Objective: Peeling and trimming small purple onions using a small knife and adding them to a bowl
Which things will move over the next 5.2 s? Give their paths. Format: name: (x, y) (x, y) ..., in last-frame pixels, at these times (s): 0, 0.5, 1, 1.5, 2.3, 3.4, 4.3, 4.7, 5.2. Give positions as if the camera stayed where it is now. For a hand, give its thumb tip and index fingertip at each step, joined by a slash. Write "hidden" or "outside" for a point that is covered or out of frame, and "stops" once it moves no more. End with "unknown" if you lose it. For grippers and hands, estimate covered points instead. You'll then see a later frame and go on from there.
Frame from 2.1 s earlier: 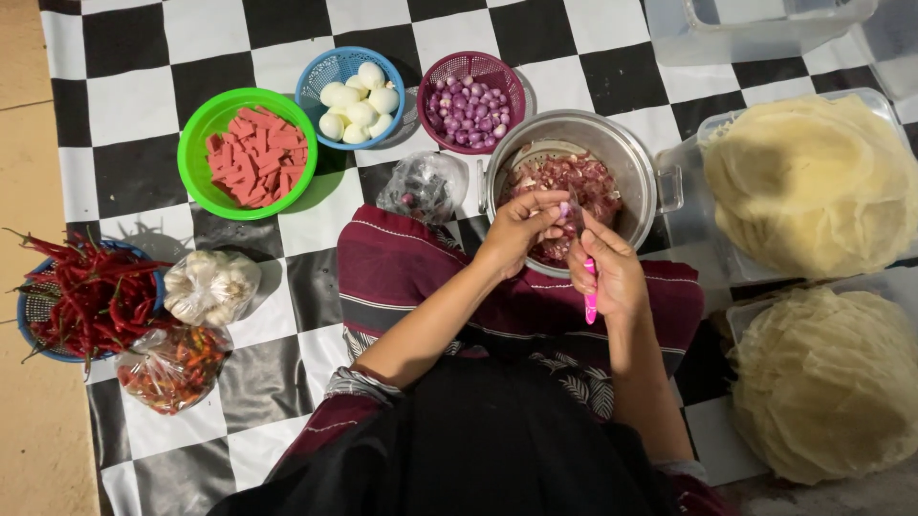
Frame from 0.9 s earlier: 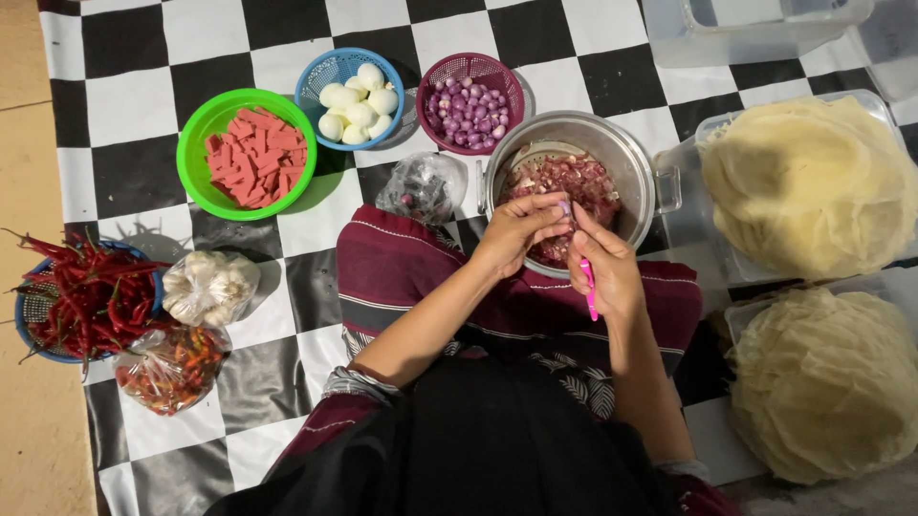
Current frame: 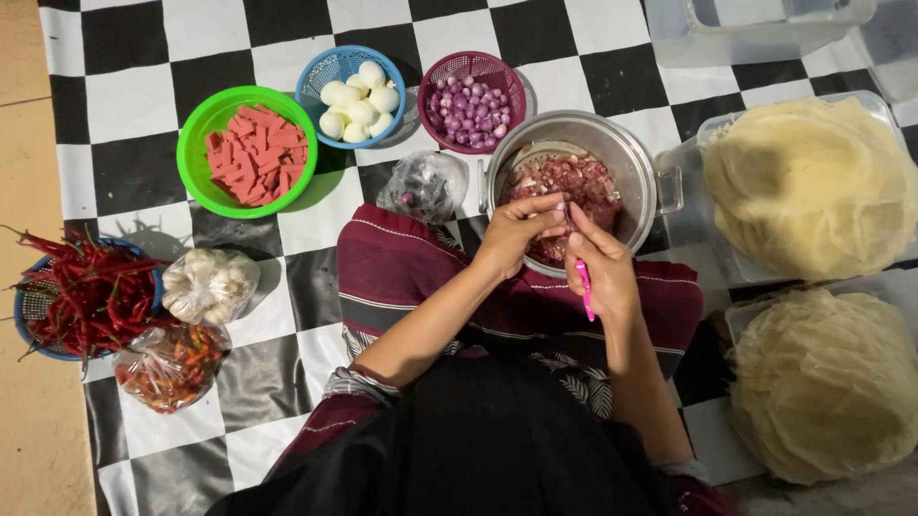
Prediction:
small knife with pink handle: (578, 258) (572, 247) (574, 254) (588, 254) (587, 254) (610, 250) (582, 258) stops
left hand: (560, 215)/(561, 196) (561, 217)/(558, 198) (563, 218)/(558, 198) (560, 215)/(561, 194) (560, 221)/(563, 195) (454, 121)/(464, 86) (560, 216)/(562, 192) (567, 229)/(566, 203) (567, 224)/(568, 199)
right hand: (574, 239)/(576, 208) (571, 237)/(573, 212) (572, 240)/(573, 213) (588, 235)/(587, 208) (588, 232)/(582, 206) (611, 233)/(615, 204) (580, 237)/(581, 205) (582, 235)/(580, 215) (583, 235)/(581, 216)

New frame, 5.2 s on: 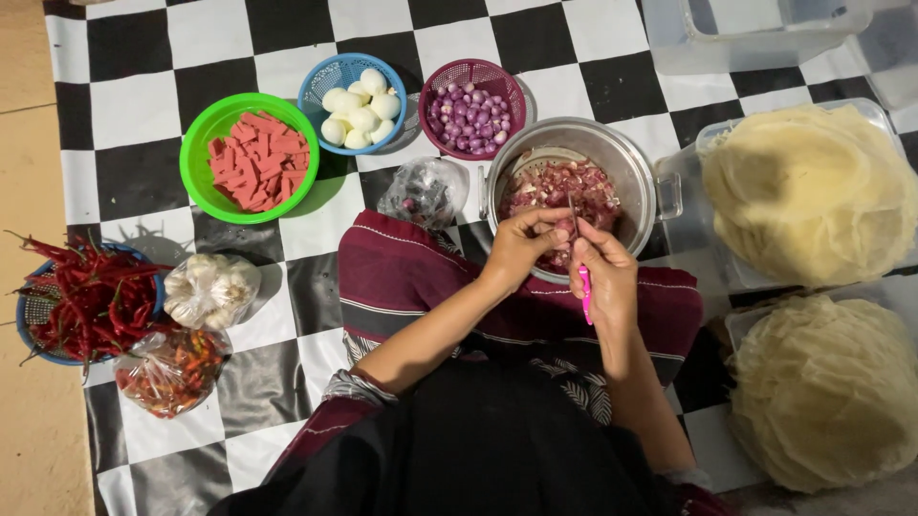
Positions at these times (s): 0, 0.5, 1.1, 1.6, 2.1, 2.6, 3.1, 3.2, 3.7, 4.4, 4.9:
small knife with pink handle: (581, 259) (579, 262) (601, 255) (572, 261) (572, 253) (592, 256) (602, 256) (604, 256) (589, 260) stops
left hand: (567, 231)/(567, 207) (563, 231)/(566, 203) (549, 219)/(560, 197) (557, 220)/(556, 202) (561, 236)/(559, 215) stops
right hand: (583, 242)/(581, 224) (584, 241)/(576, 229) (604, 231)/(605, 208) (567, 248)/(569, 216) (572, 239)/(572, 228) (594, 234)/(588, 226) (602, 231)/(603, 218) (604, 233)/(603, 215) (587, 239)/(580, 214) stops

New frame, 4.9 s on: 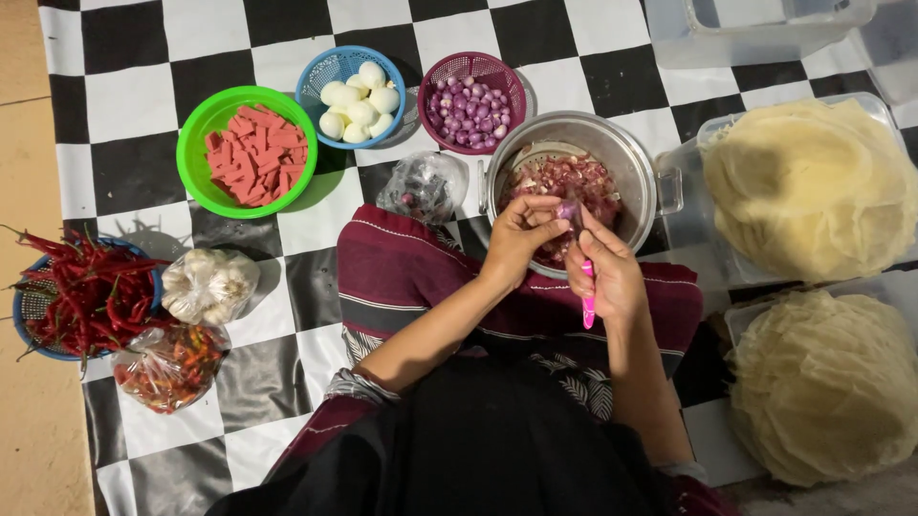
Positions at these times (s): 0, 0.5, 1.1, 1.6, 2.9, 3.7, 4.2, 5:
small knife with pink handle: (585, 258) (583, 256) (590, 257) (597, 256) (594, 254) (584, 262) (596, 257) (608, 250)
right hand: (585, 236)/(580, 206) (583, 236)/(579, 208) (590, 237)/(586, 207) (603, 234)/(599, 204) (595, 229)/(590, 207) (581, 243)/(580, 212) (593, 235)/(593, 211) (608, 225)/(610, 199)

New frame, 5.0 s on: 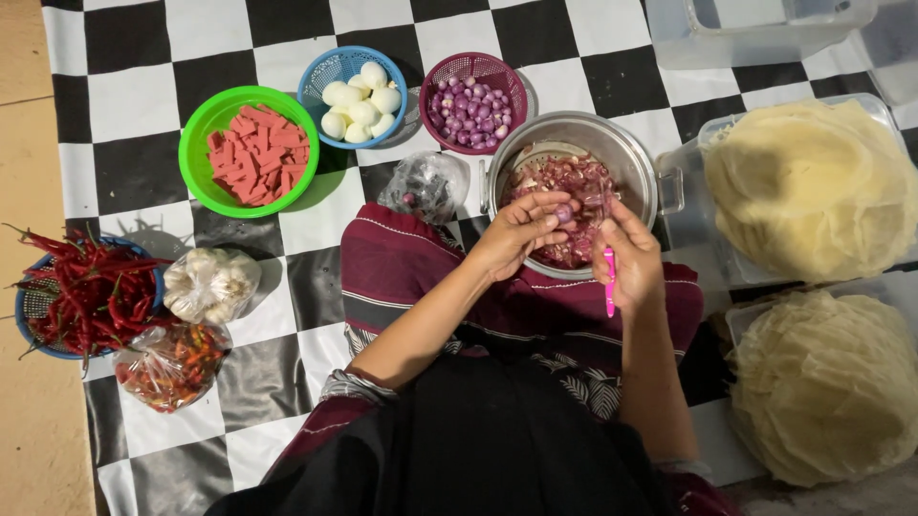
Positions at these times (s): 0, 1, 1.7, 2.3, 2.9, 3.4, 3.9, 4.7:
small knife with pink handle: (608, 249) (585, 263) (583, 256) (587, 259) (594, 257) (598, 262) (599, 257) (581, 255)
small purple onion: (562, 214) (566, 211) (566, 218) (570, 219) (570, 217) (571, 223) (563, 234) (566, 219)
left hand: (558, 218)/(569, 192) (559, 214)/(569, 196) (568, 220)/(574, 189) (567, 229)/(571, 200) (564, 217)/(574, 196) (560, 219)/(571, 205) (560, 220)/(575, 218) (566, 230)/(565, 204)
right hand: (608, 224)/(610, 199) (576, 243)/(577, 205) (580, 243)/(586, 213) (588, 242)/(588, 217) (596, 243)/(591, 216) (600, 245)/(595, 211) (598, 242)/(594, 214) (582, 241)/(583, 215)

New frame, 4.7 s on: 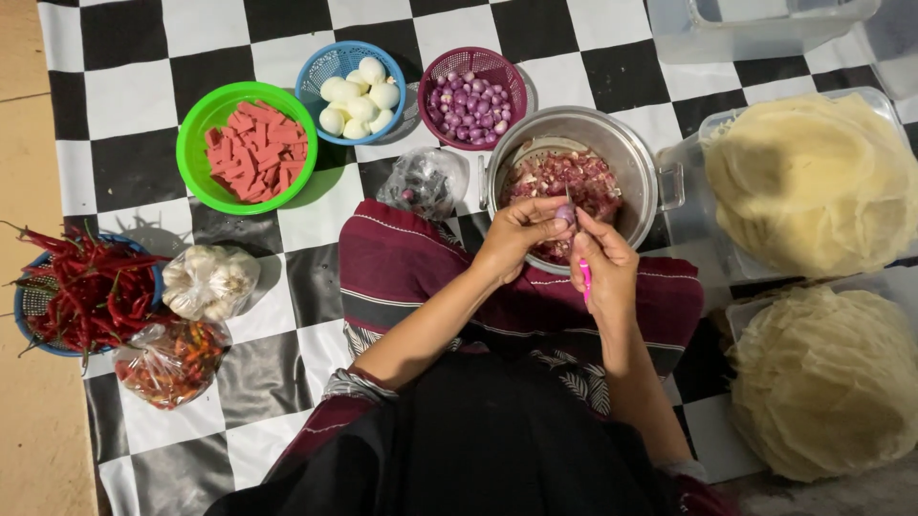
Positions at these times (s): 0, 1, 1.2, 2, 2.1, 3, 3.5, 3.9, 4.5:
small knife with pink handle: (579, 251) (586, 239) (588, 239) (611, 244) (609, 249) (591, 250) (583, 245) (567, 231) (566, 246)
small purple onion: (565, 215) (566, 202) (563, 191) hidden hidden hidden hidden hidden hidden
small purple onion: hidden hidden hidden hidden hidden (459, 157) (569, 192) (557, 196) (552, 204)
left hand: (565, 226)/(564, 200) (570, 215)/(574, 188) (569, 201)/(569, 179) (430, 177)/(426, 173) (434, 180)/(429, 175) (461, 158)/(466, 143) (563, 199)/(571, 174) (556, 205)/(559, 182) (549, 205)/(558, 185)
right hand: (581, 236)/(582, 210) (585, 218)/(582, 195) (590, 213)/(584, 194) (617, 221)/(613, 202) (613, 228)/(608, 207) (592, 225)/(593, 218) (586, 226)/(596, 194) (567, 220)/(574, 195) (572, 227)/(566, 211)

